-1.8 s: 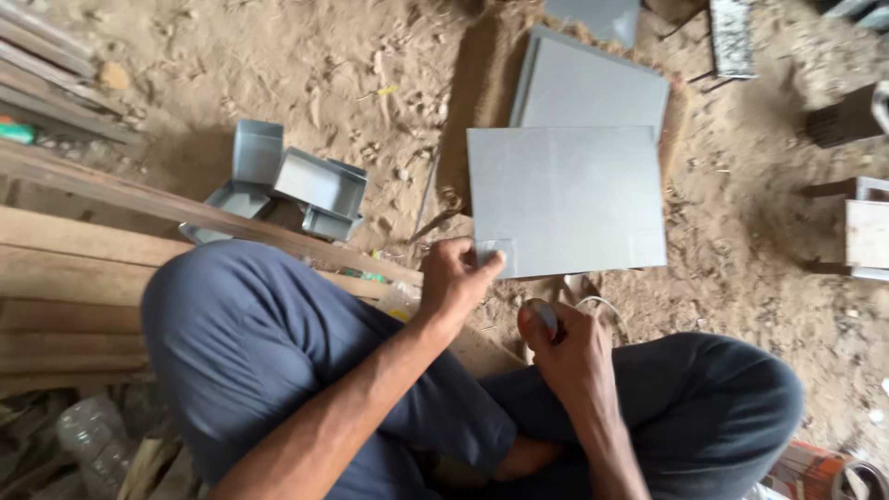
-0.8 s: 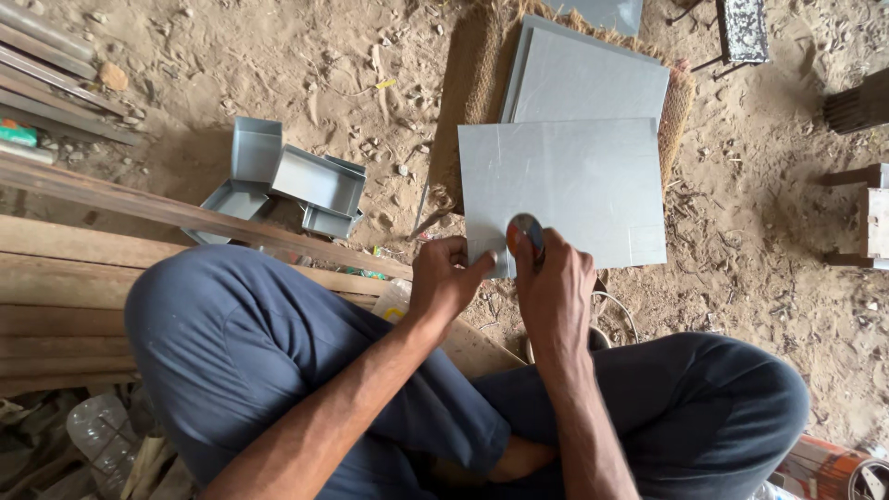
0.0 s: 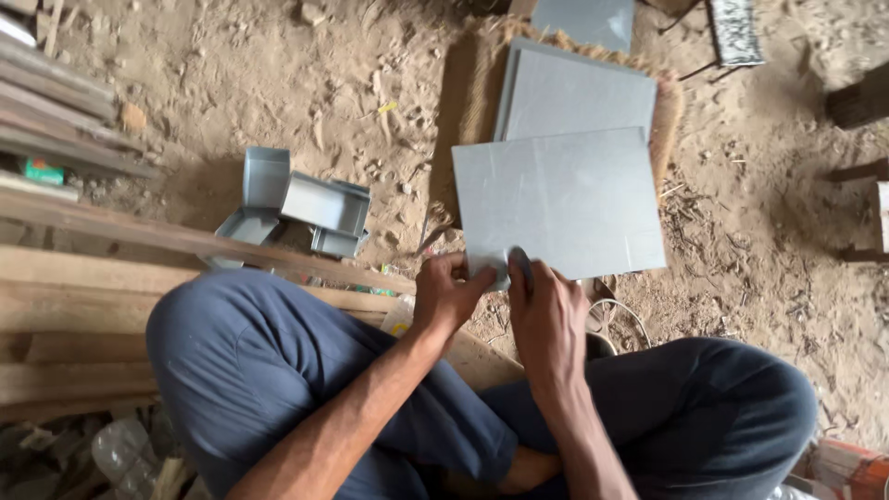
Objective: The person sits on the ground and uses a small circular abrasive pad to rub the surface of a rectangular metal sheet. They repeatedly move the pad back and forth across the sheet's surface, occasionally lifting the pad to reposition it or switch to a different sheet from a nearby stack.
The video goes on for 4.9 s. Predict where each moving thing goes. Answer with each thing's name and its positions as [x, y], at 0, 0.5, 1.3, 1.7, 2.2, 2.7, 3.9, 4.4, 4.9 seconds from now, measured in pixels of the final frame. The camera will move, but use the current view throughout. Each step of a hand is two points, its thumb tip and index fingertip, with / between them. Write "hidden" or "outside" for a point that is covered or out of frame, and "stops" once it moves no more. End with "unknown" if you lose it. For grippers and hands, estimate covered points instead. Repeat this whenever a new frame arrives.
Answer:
small orange and blue abrasive disc: [520, 267] [559, 268] [555, 243] [565, 233] [563, 244] [562, 236] [553, 238] [557, 238] [562, 235]
small square metal template: [486, 271] [476, 264] [496, 255] [489, 258] [488, 272] stops
left hand: [492, 273]/[489, 274] [474, 263]/[472, 270] [480, 255]/[481, 262] [466, 235]/[457, 247] [451, 235]/[445, 230] [450, 239]/[447, 233] [447, 235]/[458, 237] [432, 233]/[450, 237] [433, 240]/[448, 241]
right hand: [517, 259]/[519, 284] [564, 277]/[561, 281] [573, 242]/[569, 243] [574, 241]/[574, 240] [566, 250]/[575, 246] [572, 246]/[580, 240] [559, 242]/[564, 238] [564, 240]/[570, 238] [566, 256]/[592, 222]

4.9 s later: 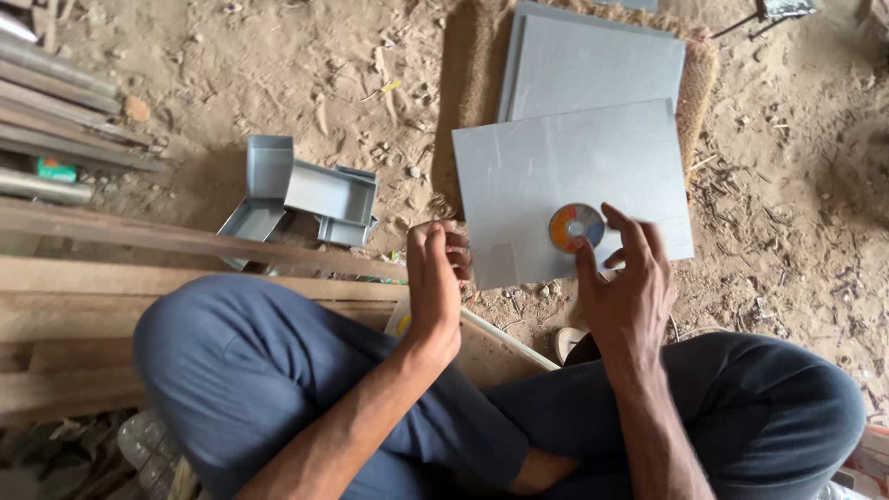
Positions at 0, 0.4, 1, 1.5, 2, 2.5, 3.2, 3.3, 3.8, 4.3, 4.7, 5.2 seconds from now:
left hand: [435, 229]/[452, 230] [439, 234]/[454, 232] [442, 233]/[458, 231] [443, 233]/[459, 229] [446, 232]/[464, 230] [451, 235]/[465, 235] [452, 231]/[466, 225] [454, 237]/[466, 231] [446, 230]/[457, 225] [443, 228]/[454, 223] stops
right hand: [578, 248]/[608, 211] [495, 316]/[499, 247] [492, 307]/[494, 244] [488, 301]/[489, 251] [488, 300]/[489, 249] [491, 300]/[488, 250] [492, 300]/[497, 244] [493, 305]/[503, 232] [494, 303]/[504, 234] [485, 299]/[487, 245] [483, 299]/[484, 249] [478, 314]/[489, 227]

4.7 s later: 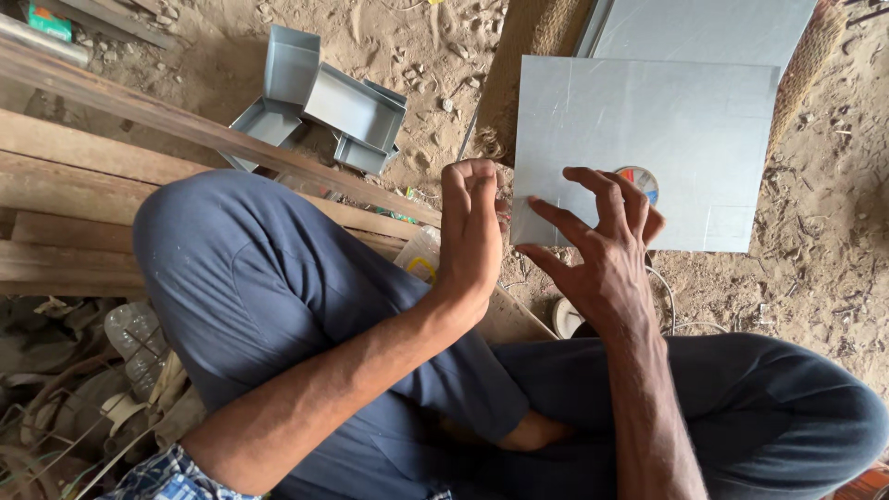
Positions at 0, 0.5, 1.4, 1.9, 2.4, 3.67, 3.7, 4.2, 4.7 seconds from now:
small orange and blue abrasive disc: [633, 189] [633, 189] [633, 189] [633, 189] [633, 189] [600, 202] [600, 198] [592, 206] [589, 245]
left hand: [486, 174]/[494, 168] [486, 176]/[492, 171] [500, 184]/[501, 178] [501, 175]/[499, 169] [510, 187]/[502, 173] [553, 224]/[540, 220] [552, 223]/[539, 220] [552, 219]/[539, 217] [555, 215]/[537, 215]
right hand: [518, 263]/[532, 208] [510, 278]/[544, 184] [533, 270]/[555, 202] [534, 258]/[560, 195] [537, 258]/[561, 198] [594, 199]/[617, 188] [591, 196]/[617, 187] [588, 198]/[594, 228] [578, 233]/[581, 249]

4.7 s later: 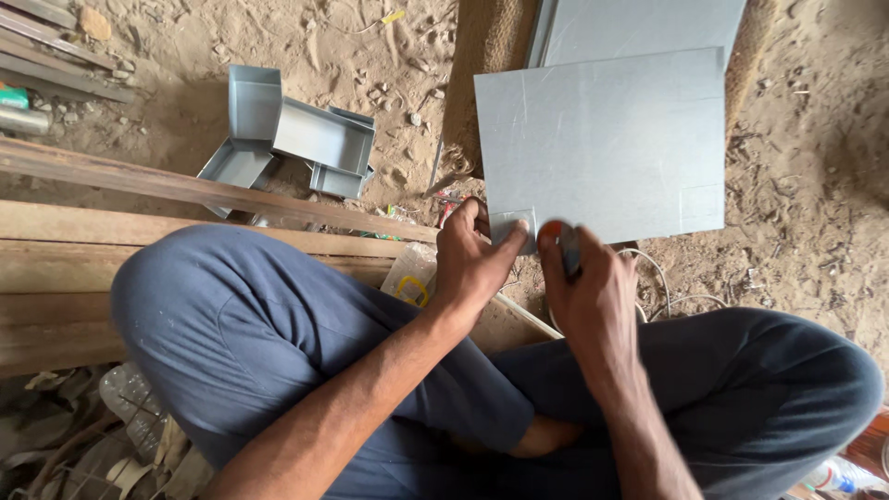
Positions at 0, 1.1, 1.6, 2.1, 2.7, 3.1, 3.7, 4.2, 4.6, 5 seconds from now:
rectangular metal sheet with scribed marks: [601, 149] [601, 149] [601, 149] [601, 149] [562, 173] [570, 206] [587, 199] [595, 207] stops
small orange and blue abrasive disc: [561, 247] [563, 249] [561, 247] [555, 228] [560, 270] [560, 298] [569, 179] [578, 177] stops
small square metal template: [514, 232] [513, 228] [515, 232] [512, 241] [460, 213] [455, 206] [465, 192] [472, 197] stops
left hand: [524, 224]/[507, 224] [524, 221]/[508, 224] [519, 228]/[504, 229] [518, 232]/[501, 234] [469, 213]/[438, 199] [472, 205]/[449, 184] [431, 190]/[452, 176] [414, 190]/[453, 188] [415, 185]/[453, 188] [416, 186]/[446, 192]
right hand: [547, 239]/[553, 253] [555, 234]/[563, 247] [550, 234]/[554, 257] [543, 224]/[551, 240] [561, 276]/[568, 259] [553, 306]/[571, 277] [514, 217]/[561, 151] [453, 229]/[488, 176] [453, 221]/[488, 177] [453, 220]/[489, 176]

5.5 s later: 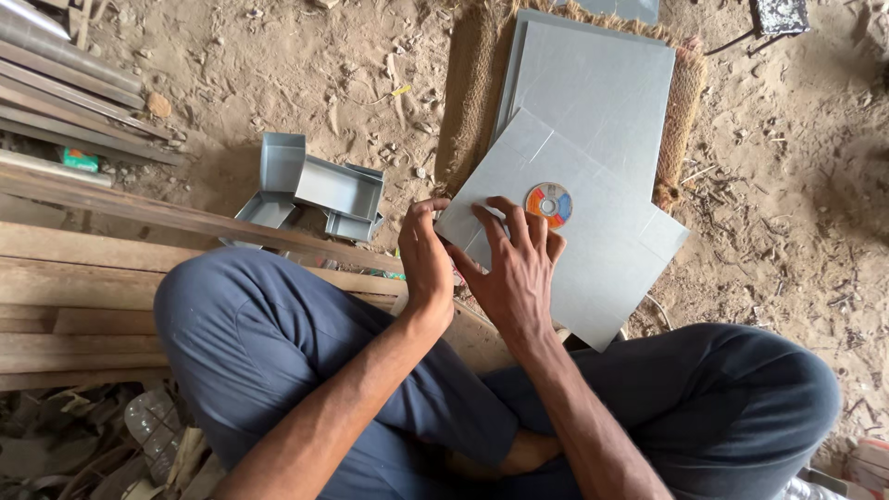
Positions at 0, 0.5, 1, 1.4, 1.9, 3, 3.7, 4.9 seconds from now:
small orange and blue abrasive disc: [547, 206] [547, 206] [547, 206] [547, 206] [547, 206] [547, 206] [536, 209] [489, 207]
left hand: [423, 206]/[449, 203] [425, 209]/[450, 203] [411, 219]/[443, 223] [403, 216]/[438, 222] [410, 218]/[431, 211] [465, 217]/[448, 204] [464, 211]/[451, 203] [464, 216]/[463, 212]
right hand: [450, 251]/[478, 208] [450, 249]/[479, 205] [454, 248]/[479, 204] [454, 249]/[478, 208] [454, 246]/[478, 208] [539, 232]/[580, 175] [525, 212]/[530, 192] [485, 212]/[486, 201]

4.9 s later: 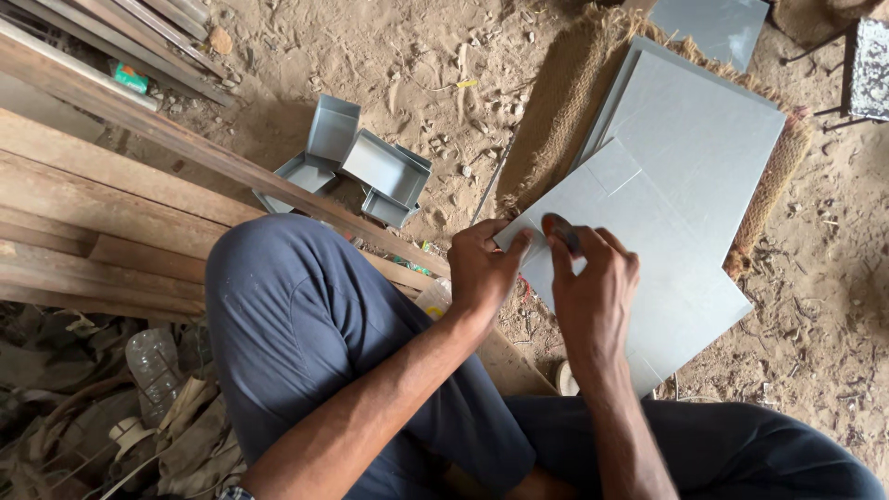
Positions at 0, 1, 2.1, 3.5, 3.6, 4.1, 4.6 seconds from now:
small orange and blue abrasive disc: [561, 233] [569, 236] [542, 207] [737, 296] [741, 297] [701, 282] [610, 263]
small square metal template: [520, 239] [522, 237] [517, 234] [522, 220] [517, 232] [508, 188] [575, 255]
left hand: [528, 234]/[525, 229] [532, 232]/[530, 230] [534, 224]/[530, 217] [512, 206]/[519, 210] [516, 221]/[512, 219] [511, 197]/[510, 198] [602, 265]/[597, 255]
right hand: [556, 238]/[560, 227] [560, 238]/[568, 232] [539, 214]/[542, 201] [745, 297]/[750, 290] [744, 296]/[751, 289] [716, 296]/[724, 280] [693, 314]/[783, 289]

